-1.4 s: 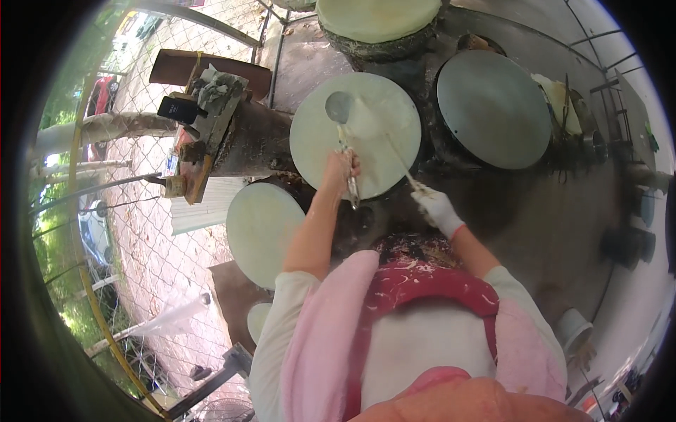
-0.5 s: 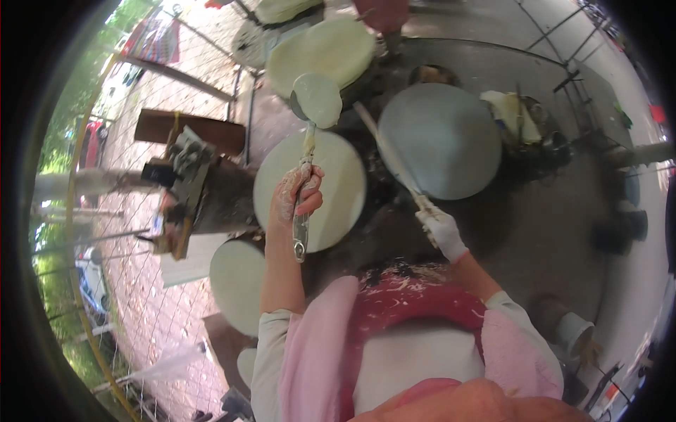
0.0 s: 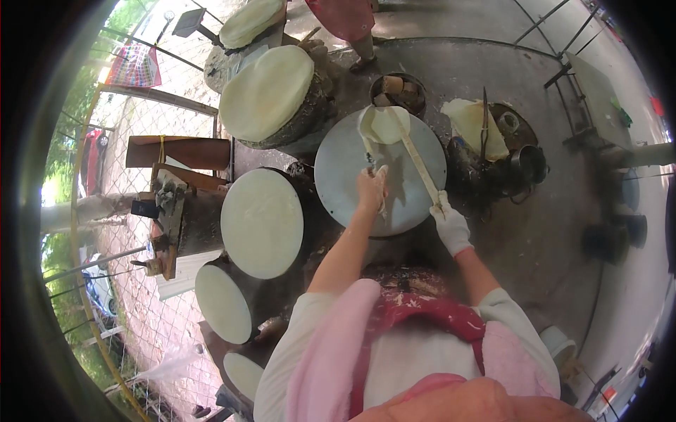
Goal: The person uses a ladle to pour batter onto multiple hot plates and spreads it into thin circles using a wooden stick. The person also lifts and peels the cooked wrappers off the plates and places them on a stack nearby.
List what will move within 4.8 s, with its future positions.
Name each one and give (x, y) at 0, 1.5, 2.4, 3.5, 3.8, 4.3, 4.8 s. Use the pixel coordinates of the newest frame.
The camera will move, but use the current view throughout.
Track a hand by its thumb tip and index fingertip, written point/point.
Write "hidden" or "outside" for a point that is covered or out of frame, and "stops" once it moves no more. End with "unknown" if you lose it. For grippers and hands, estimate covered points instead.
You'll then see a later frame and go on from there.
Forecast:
metal ladle: (369, 150) (311, 246) (322, 270) (365, 255) (304, 279) (308, 302) (333, 294)
wooden spreading stick: (418, 164) (382, 167) (394, 157) (406, 194) (360, 212) (405, 209) (427, 174)
left hand: (384, 167)/(380, 174) (337, 269)/(341, 273) (350, 289)/(353, 292) (374, 290)/(369, 288) (331, 310)/(330, 307) (337, 327)/(339, 325) (365, 320)/(367, 320)
right hand: (436, 210)/(444, 195) (430, 185)/(424, 173) (430, 154)/(418, 147) (428, 226)/(426, 232) (372, 230)/(376, 235) (413, 224)/(423, 224) (443, 193)/(448, 194)

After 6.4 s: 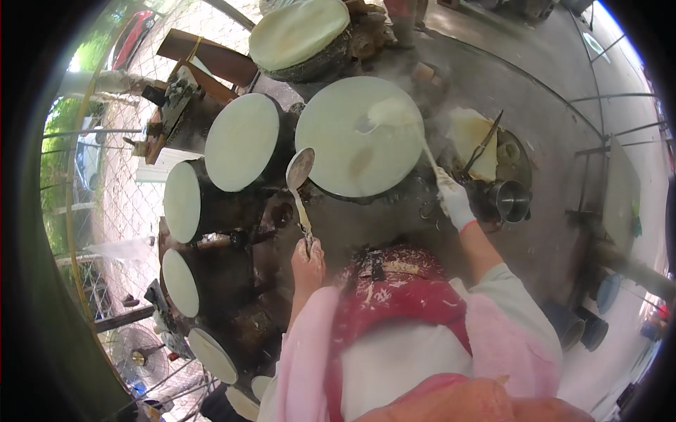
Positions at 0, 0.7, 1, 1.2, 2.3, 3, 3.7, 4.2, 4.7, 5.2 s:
metal ladle: (300, 203) (336, 130) (329, 153) (329, 160) (225, 372) outside outside outside outside outside
wooden spreading stick: (429, 156) (420, 180) (370, 166) (353, 163) (239, 299) (189, 346) outside outside (259, 402) (268, 416)
thin round wrapper with browned patches: (212, 356) (212, 356) (212, 356) (212, 356) (212, 356) (222, 373) (221, 418) outside (293, 406) (292, 407)
left hand: (316, 244)/(319, 246) (342, 142)/(341, 148) (342, 162)/(342, 167) (336, 160)/(340, 162) (237, 380)/(240, 376) outside outside outside outside outside
right hand: (436, 182)/(432, 175) (418, 205)/(420, 193) (392, 197)/(390, 191) (378, 197)/(374, 196) (269, 297)/(259, 284) (200, 347)/(200, 344) (210, 419)/(206, 419) outside (264, 394)/(260, 391) (264, 398)/(264, 396)

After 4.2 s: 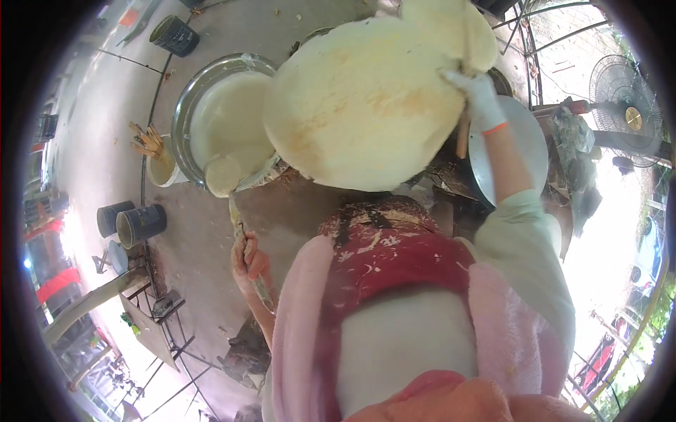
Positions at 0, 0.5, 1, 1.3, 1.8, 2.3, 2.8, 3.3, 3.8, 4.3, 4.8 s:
metal ladle: (235, 213) (248, 216) (243, 187) (241, 192) (244, 195) (274, 218) (322, 215) (330, 205) (325, 209) (286, 209) (254, 208)
wooden spreading stick: (466, 69) (445, 83) (425, 52) (424, 78) (454, 101) (458, 104) (463, 102) (308, 161) (303, 136) (397, 5) (469, 42)
thin round wrapper with browned patches: (364, 105) (378, 115) (377, 112) (371, 116) (373, 117) (370, 114) (380, 116) (342, 120) (346, 103) (400, 62) outside
left hand: (240, 241)/(252, 233) (251, 256)/(262, 241) (242, 223)/(254, 215) (239, 227)/(252, 217) (239, 224)/(253, 219) (265, 243)/(278, 248) (315, 238)/(323, 244) (328, 231)/(334, 240) (326, 235)/(332, 242) (289, 236)/(301, 241) (262, 239)/(276, 233)
right hand: (449, 73)/(446, 64) (434, 116)/(445, 105) (434, 107)/(437, 99) (433, 128)/(439, 113) (440, 113)/(444, 116) (444, 103)/(448, 107) (454, 108)/(454, 112) (375, 176)/(365, 142) (387, 132)/(373, 109) (438, 39)/(438, 15) unknown

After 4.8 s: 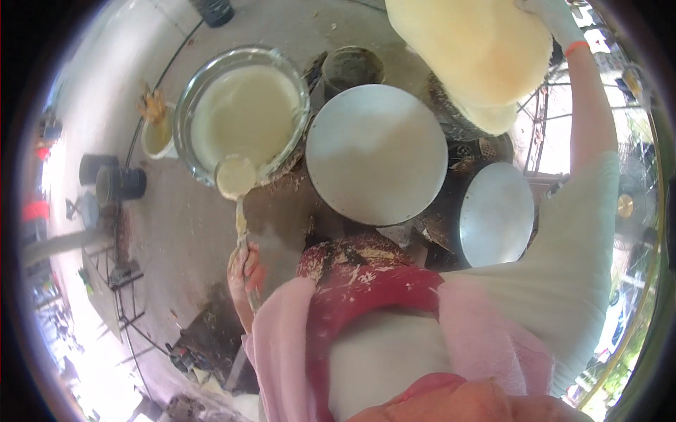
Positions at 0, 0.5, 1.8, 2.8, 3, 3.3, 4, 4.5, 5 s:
metal ladle: (241, 216) (240, 199) (258, 158) (180, 79) (244, 59) (354, 122) (364, 91) (295, 103) (269, 124)
wooden spreading stick: (492, 104) (513, 132) (312, 193) (338, 205) (363, 213) (401, 203) (411, 165) (429, 180) (401, 164)
thin round wrapper with browned patches: (470, 44) (478, 85) (484, 91) stops
left hand: (243, 250)/(258, 247) (233, 239)/(244, 232) (237, 168)/(236, 168) (183, 86)/(190, 90) (234, 90)/(238, 100) (346, 121)/(349, 136) (349, 139)/(346, 129) (276, 143)/(280, 139) (266, 163)/(268, 165)
right hand: outside (509, 121)/(513, 124) (297, 262)/(316, 249) (305, 272)/(325, 262) (321, 271)/(341, 264) (361, 260)/(379, 254) (394, 217)/(403, 213) (407, 221)/(415, 216) (405, 204)/(405, 197)

